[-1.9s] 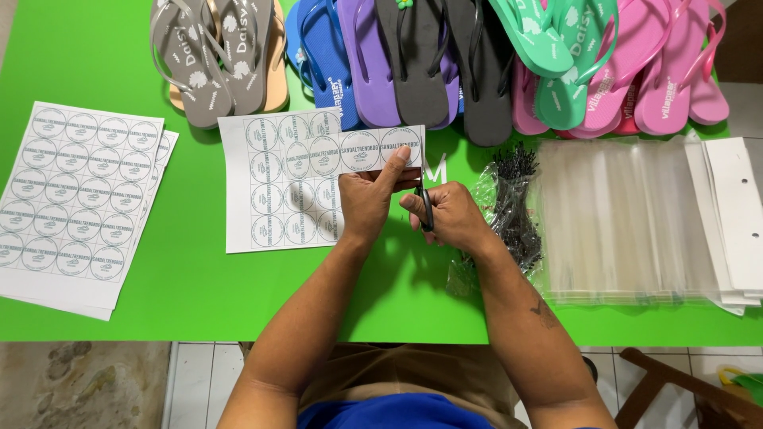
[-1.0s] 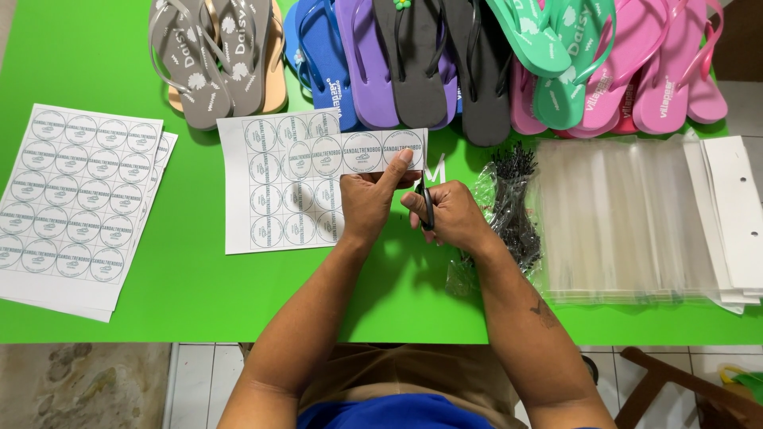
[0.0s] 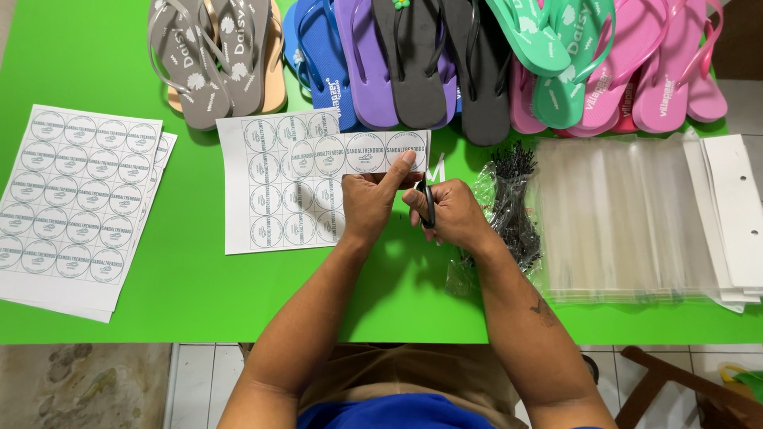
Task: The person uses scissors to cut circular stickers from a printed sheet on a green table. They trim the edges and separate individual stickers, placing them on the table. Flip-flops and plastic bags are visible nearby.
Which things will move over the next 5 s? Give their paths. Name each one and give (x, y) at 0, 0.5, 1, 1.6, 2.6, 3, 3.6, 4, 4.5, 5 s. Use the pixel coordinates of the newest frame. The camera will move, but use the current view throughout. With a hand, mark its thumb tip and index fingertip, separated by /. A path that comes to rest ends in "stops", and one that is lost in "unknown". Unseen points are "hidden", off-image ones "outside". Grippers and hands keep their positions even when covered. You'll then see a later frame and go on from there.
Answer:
black-handled scissors: (427, 198) (428, 198) (428, 196) (436, 181) (481, 163) (492, 163) (441, 179) (416, 206) stops
strip of printed round stickers: (360, 154) (362, 153) (363, 154) (360, 153) (371, 148) (377, 150) (351, 140) (370, 151) (376, 154) (377, 154)
left hand: (413, 158)/(410, 165) (413, 157)/(411, 165) (415, 162)/(411, 166) (412, 155)/(410, 163) (397, 150)/(396, 170) (401, 157)/(395, 166) (374, 137)/(370, 141) (396, 151)/(389, 148) (404, 155)/(397, 152) (403, 157)/(396, 153)
right hand: (400, 189)/(413, 224) (400, 190)/(412, 225) (402, 186)/(413, 223) (420, 167)/(417, 213) (434, 161)/(459, 146) (452, 151)/(475, 140) (441, 174)/(412, 201) (393, 207)/(402, 231) (396, 199)/(404, 235) (397, 198)/(404, 231)

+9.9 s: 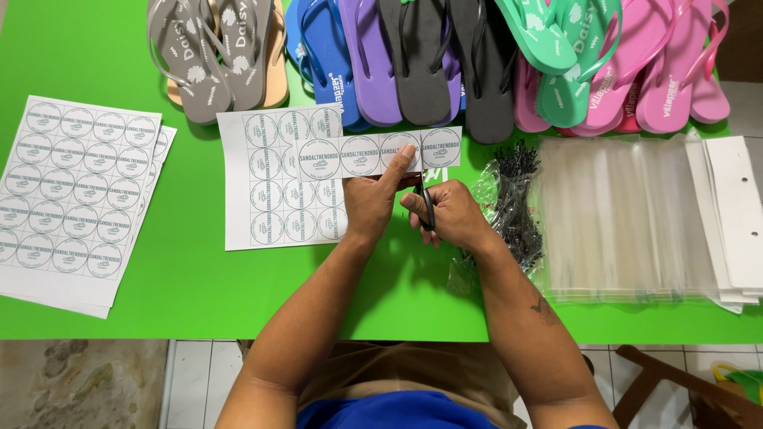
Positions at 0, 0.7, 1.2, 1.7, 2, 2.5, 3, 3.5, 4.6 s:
black-handled scissors: (427, 195) (427, 195) (429, 193) (423, 196) (422, 196) (416, 210) (460, 166) (471, 156) (478, 158)
strip of printed round stickers: (380, 154) (382, 154) (384, 156) (379, 157) (378, 159) (335, 140) (349, 141) (338, 136) (392, 138)
single square-cut sticker: hidden hidden hidden hidden hidden (392, 127) (413, 147) (397, 161) (397, 161)
left hand: (412, 160)/(400, 155) (410, 166)/(399, 161) (411, 170)/(401, 164) (418, 170)/(409, 168) (416, 162)/(408, 167) (382, 135)/(370, 144) (402, 151)/(393, 159) (383, 162)/(381, 169) (401, 148)/(390, 157)
right hand: (398, 194)/(413, 225) (400, 193)/(414, 225) (401, 191)/(415, 223) (396, 193)/(412, 228) (396, 194)/(412, 230) (395, 220)/(416, 245) (423, 162)/(446, 151) (435, 147)/(458, 145) (438, 158)/(462, 144)

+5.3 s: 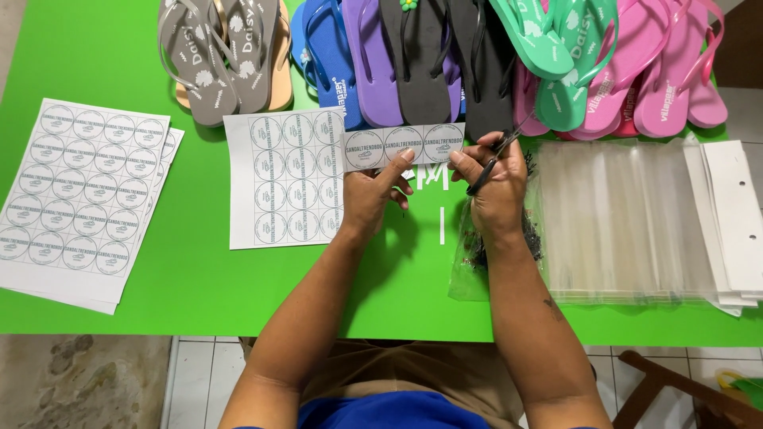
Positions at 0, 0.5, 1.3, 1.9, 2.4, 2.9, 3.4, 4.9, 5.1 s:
black-handled scissors: (492, 158) (471, 163) (427, 202) (427, 201) (426, 201) stops
strip of printed round stickers: (403, 147) (378, 132) (399, 145) (402, 147) (401, 147) (398, 145) (397, 144) (392, 147) (394, 150)
left hand: (412, 156)/(406, 162) (390, 141)/(386, 146) (412, 156)/(405, 153) (415, 156)/(409, 159) (414, 157)/(408, 157) (411, 156)/(406, 153) (411, 154)/(405, 151) (405, 150)/(398, 151) (405, 153)/(397, 155)
right hand: (456, 153)/(481, 142) (463, 158)/(433, 167) (404, 196)/(409, 225) (405, 194)/(410, 227) (406, 192)/(411, 228) (402, 192)/(411, 229) (401, 193)/(411, 228) (394, 201)/(410, 230) (395, 201)/(410, 229)

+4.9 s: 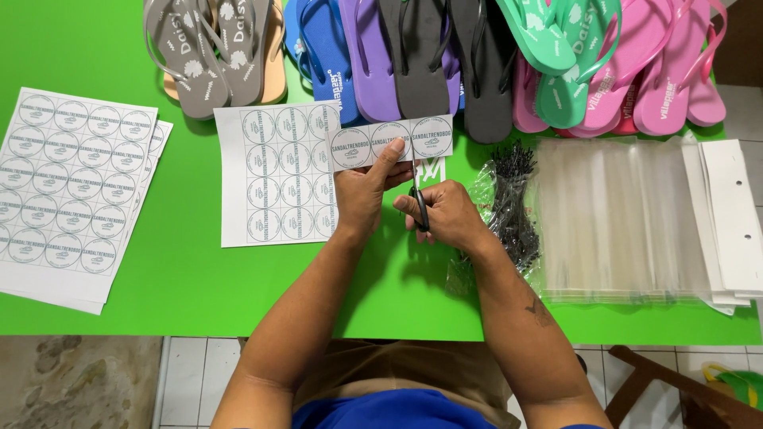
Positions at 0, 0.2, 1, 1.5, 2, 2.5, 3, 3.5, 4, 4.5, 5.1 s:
black-handled scissors: (418, 197) (419, 197) (421, 195) (420, 195) (429, 192) (430, 191) (430, 191) (426, 193) (423, 195) (423, 200) (443, 176)
strip of printed round stickers: (390, 142) (392, 145) (394, 145) (395, 145) (404, 149) (405, 151) (405, 151) (400, 153) (398, 157) (336, 140) (367, 137)
single square-cut sticker: hidden hidden hidden hidden hidden hidden hidden hidden hidden (386, 138) (400, 163)
left hand: (403, 145)/(396, 146) (403, 149)/(395, 150) (407, 148)/(400, 150) (408, 150)/(401, 152) (412, 153)/(403, 151) (405, 165)/(399, 161) (406, 166)/(399, 163) (415, 168)/(408, 169) (422, 166)/(414, 167) (371, 141)/(363, 143) (380, 165)/(374, 164)
right hand: (392, 198)/(408, 227) (392, 197)/(408, 226) (396, 196)/(410, 225) (395, 195)/(410, 224) (402, 191)/(412, 221) (405, 186)/(413, 220) (404, 186)/(413, 220) (400, 190)/(411, 222) (398, 192)/(411, 226) (396, 202)/(413, 229) (418, 170)/(421, 201)

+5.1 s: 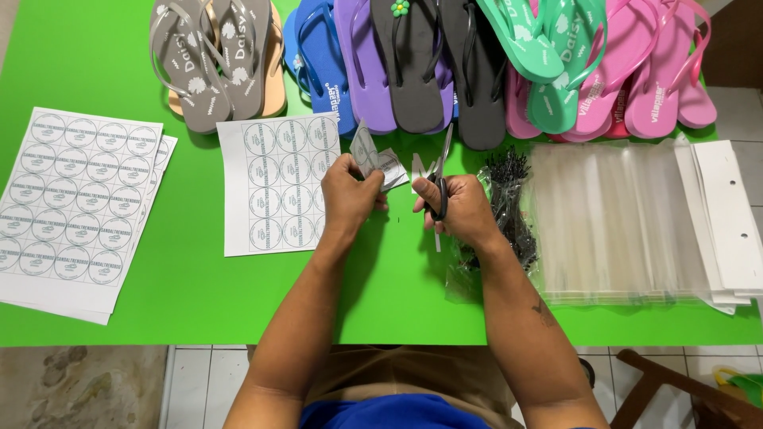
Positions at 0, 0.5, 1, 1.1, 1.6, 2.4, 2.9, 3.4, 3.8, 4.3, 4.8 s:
black-handled scissors: (439, 185) (452, 174) (455, 175) (460, 172) (482, 163) (419, 208) stops
strip of printed round stickers: (364, 148) (366, 153) (387, 162) (393, 160) (395, 141) (408, 149) (414, 151) (415, 152) (413, 150) stops
left hand: (377, 175)/(371, 174) (407, 162)/(381, 184) (420, 172)/(404, 181) (414, 160)/(400, 172) (389, 147)/(385, 157) (399, 155)/(395, 160) stops
right hand: (414, 179)/(418, 209) (413, 179)/(419, 182) (418, 181)/(441, 164) (422, 177)/(447, 162) (454, 158)/(454, 155) (396, 207)/(407, 233) stops

